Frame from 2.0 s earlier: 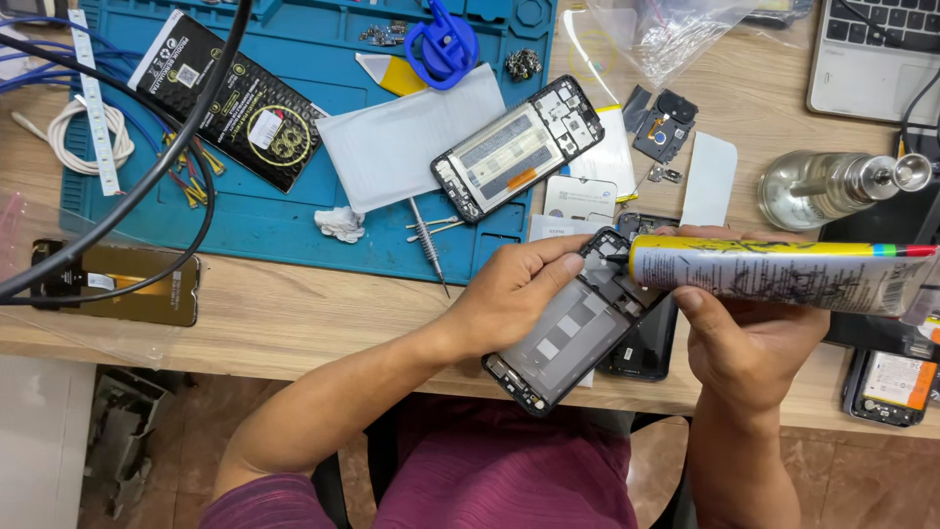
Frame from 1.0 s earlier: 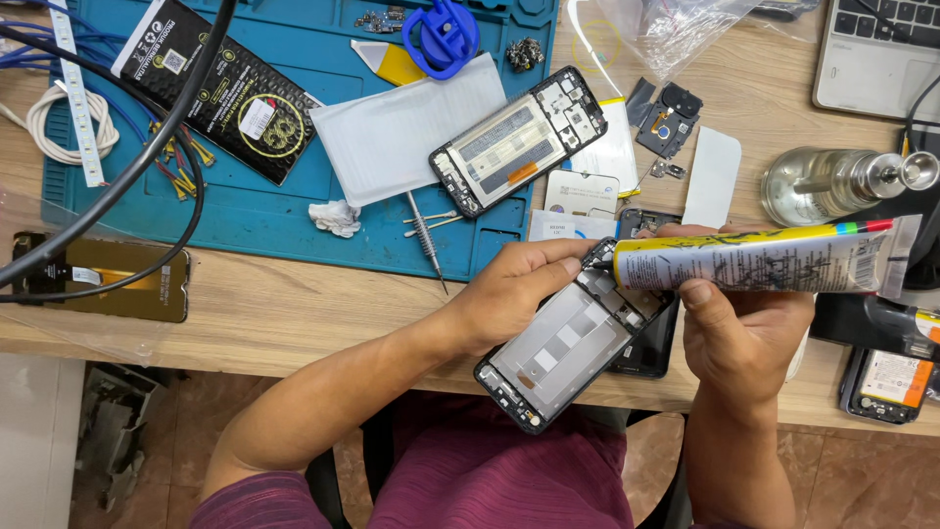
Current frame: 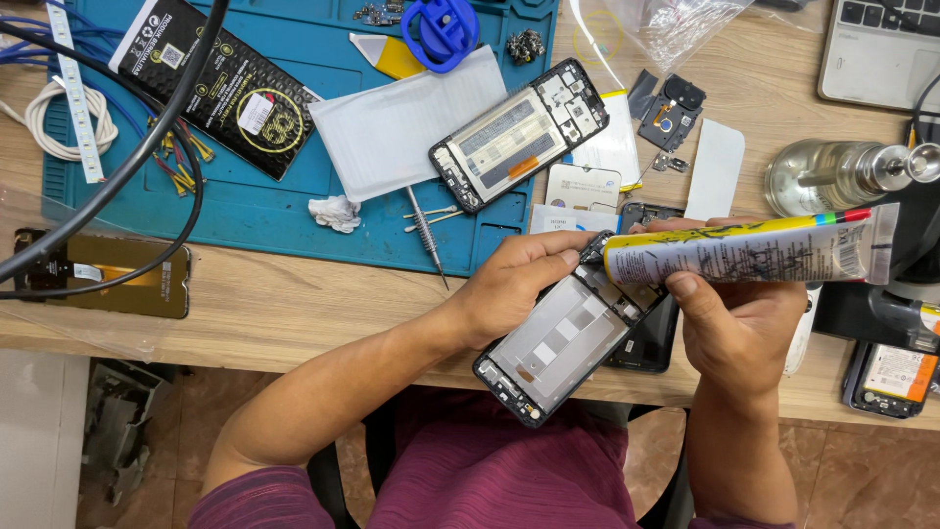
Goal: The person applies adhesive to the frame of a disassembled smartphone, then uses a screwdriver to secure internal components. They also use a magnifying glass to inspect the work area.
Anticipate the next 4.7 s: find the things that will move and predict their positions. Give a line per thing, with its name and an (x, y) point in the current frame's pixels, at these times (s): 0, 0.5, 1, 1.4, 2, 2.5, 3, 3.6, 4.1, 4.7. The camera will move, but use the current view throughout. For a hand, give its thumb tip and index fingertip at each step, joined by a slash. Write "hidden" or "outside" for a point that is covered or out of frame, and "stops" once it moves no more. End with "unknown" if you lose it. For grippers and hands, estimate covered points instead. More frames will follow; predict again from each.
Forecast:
black phone midframe with grey plate: (570, 331) (568, 330) (568, 328) (568, 325) (574, 322) (578, 320) (578, 320) (583, 316) (562, 279) (562, 292)
yellow and silver glue tube: (749, 253) (754, 252) (744, 268) (803, 250) (805, 260) (756, 258) (752, 257) (829, 244) (864, 256) (614, 274)
left hand: (579, 257)/(613, 241) (578, 259)/(612, 242) (579, 260)/(613, 243) (579, 259)/(609, 242) (583, 260)/(611, 231) (585, 256)/(611, 234) (582, 257)/(610, 233) (580, 254)/(605, 232) (571, 245)/(564, 171) (611, 325)/(657, 318)
right hand: (677, 276)/(711, 230) (677, 271)/(704, 230) (658, 280)/(689, 239) (733, 270)/(768, 221) (765, 278)/(762, 245) (685, 271)/(721, 246) (681, 270)/(724, 239) (795, 263)/(803, 216) (862, 281)/(824, 231) (628, 262)/(586, 255)

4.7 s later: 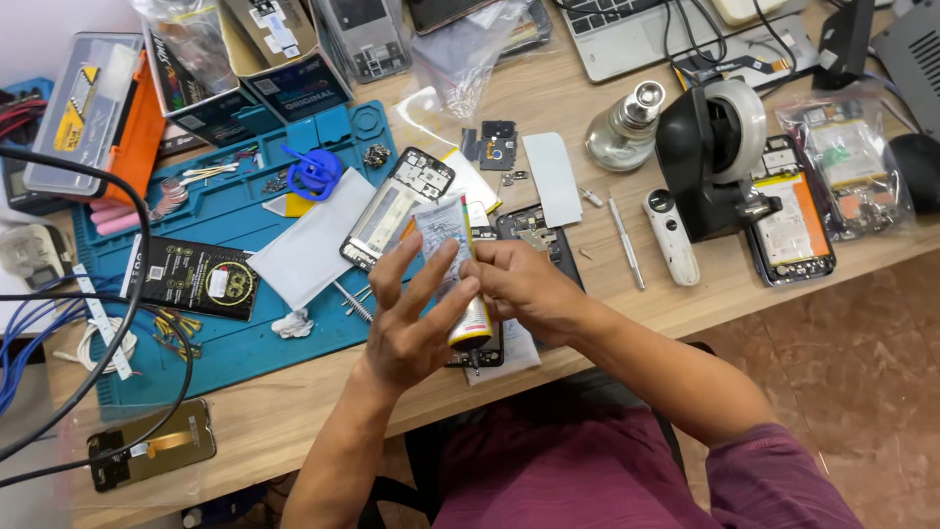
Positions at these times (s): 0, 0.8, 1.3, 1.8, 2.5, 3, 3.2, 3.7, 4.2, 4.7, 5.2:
yellow and silver glue tube: (454, 272) (425, 283) (429, 290) (434, 287) (436, 287) (436, 289) (437, 288) (437, 286) (436, 288) (438, 288) (443, 290)
small white glue cap: (592, 197) (543, 237) (479, 288) (477, 289) (479, 288) (480, 288) (483, 286) (489, 291) stops
left hand: (466, 307)/(484, 286) (449, 290)/(427, 251) (452, 296)/(431, 257) (460, 293)/(440, 252) (462, 292)/(441, 252) (461, 294)/(441, 254) (461, 290)/(442, 253) (463, 288)/(442, 253) (465, 295)/(443, 256) (465, 295)/(443, 253) (467, 292)/(452, 260)
right hand: (458, 260)/(447, 270) (553, 240)/(560, 236) (501, 286)/(498, 279) (496, 281)/(490, 283) (497, 281)/(492, 282) (499, 282)/(494, 284) (506, 274)/(498, 290) (503, 286)/(496, 289) (503, 279)/(499, 276) stops

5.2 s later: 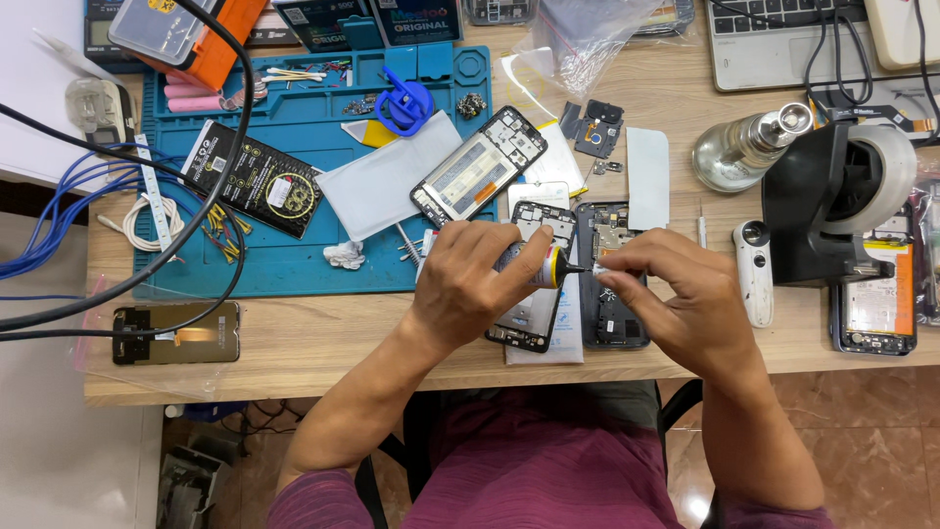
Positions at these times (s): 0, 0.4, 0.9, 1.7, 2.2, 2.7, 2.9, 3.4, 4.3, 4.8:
black phone midframe with grey plate: (533, 287) (533, 287) (533, 287) (533, 287) (533, 287) (533, 287) (533, 287) (524, 274) (566, 282) (565, 282)
yellow and silver glue tube: (530, 262) (531, 265) (537, 268) (569, 252) (661, 149) stops
small white glue cap: (599, 270) (580, 270) (581, 275) (637, 268) (691, 201) (684, 216) stops
left hand: (552, 270)/(551, 233) (556, 273)/(558, 233) (566, 278)/(562, 238) (585, 298)/(580, 246) (485, 237)/(480, 249) (508, 264)/(485, 267) (508, 265)/(489, 262) (499, 258)/(488, 263) (515, 235)/(526, 230) (522, 237)/(527, 238)
right hand: (605, 265)/(597, 263) (592, 263)/(594, 277) (589, 276)/(605, 285) (660, 270)/(646, 290) (688, 196)/(710, 228) (625, 236)/(643, 233) (572, 244)/(580, 216) (564, 218)/(570, 212) (584, 238)/(577, 193) (581, 243)/(572, 196)

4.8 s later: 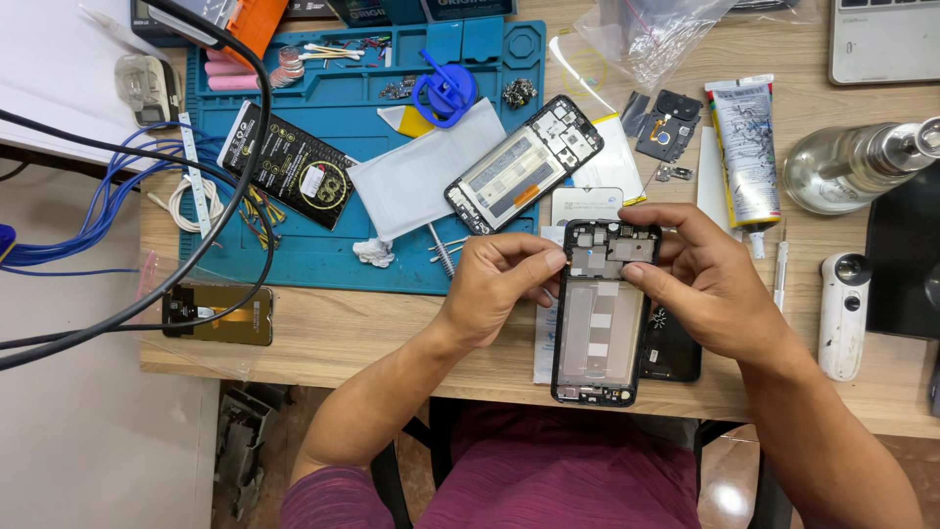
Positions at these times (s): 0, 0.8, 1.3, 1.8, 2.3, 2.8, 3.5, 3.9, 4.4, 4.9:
black phone midframe with grey plate: (605, 313) (606, 303) (608, 310) (605, 304) (576, 300) (559, 314) (559, 316) (558, 316) (555, 322) (544, 330)
left hand: (561, 258)/(567, 258) (562, 267)/(565, 236) (563, 270)/(571, 253) (557, 261)/(563, 242) (563, 278)/(576, 248) (554, 286)/(575, 260) (556, 287)/(574, 259) (558, 286)/(575, 259) (562, 281)/(579, 264) (561, 275)/(573, 275)
right hand: (629, 271)/(624, 215) (634, 261)/(634, 209) (635, 264)/(633, 210) (632, 267)/(635, 214) (643, 258)/(651, 226) (604, 263)/(588, 267) (601, 265)/(587, 266) (603, 266)/(588, 264) (597, 276)/(584, 271) (590, 283)/(574, 278)

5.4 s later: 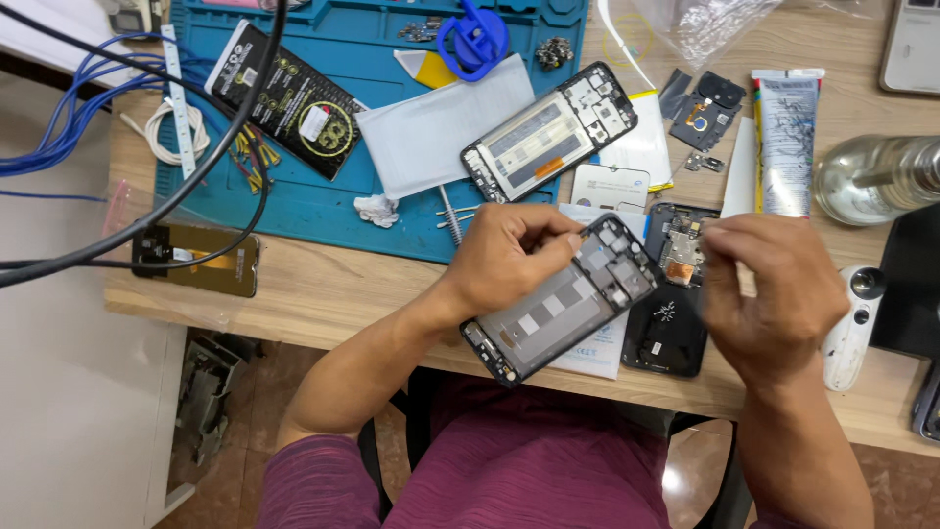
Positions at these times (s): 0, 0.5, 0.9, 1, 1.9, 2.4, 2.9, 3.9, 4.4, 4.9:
black phone midframe with grey plate: (561, 300) (405, 251) (375, 301) (384, 318) (581, 326) stops
silver screwdriver with red cap: (452, 220) hidden hidden hidden (754, 290) (727, 282) (727, 287) (724, 289) (722, 288) (711, 292)
left hand: (575, 240)/(588, 248) (379, 179)/(395, 173) (348, 239)/(359, 231) (361, 253)/(375, 245) (614, 270)/(623, 278) (611, 269)/(617, 276) (610, 270)/(619, 278) (599, 269)/(613, 279) (597, 265)/(614, 275) (606, 278)/(606, 283)
right hand: (714, 227)/(713, 236) (477, 259)/(484, 267) (448, 261)/(457, 272) (446, 266)/(454, 276) (682, 291)/(701, 278) (655, 282)/(677, 270) (652, 287)/(674, 272) (651, 288)/(677, 277) (650, 288)/(676, 277) (644, 293)/(666, 281)

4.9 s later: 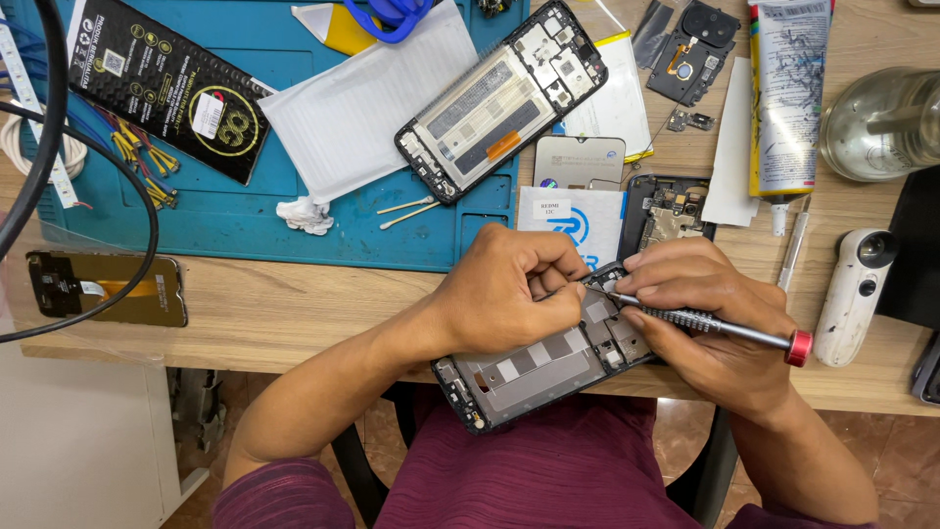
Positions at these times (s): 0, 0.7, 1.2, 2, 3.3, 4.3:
left hand: (577, 291)/(577, 297) (574, 291)/(575, 298) (575, 292)/(573, 299) (559, 294)/(578, 298) (556, 285)/(577, 297) (571, 303)/(573, 303)

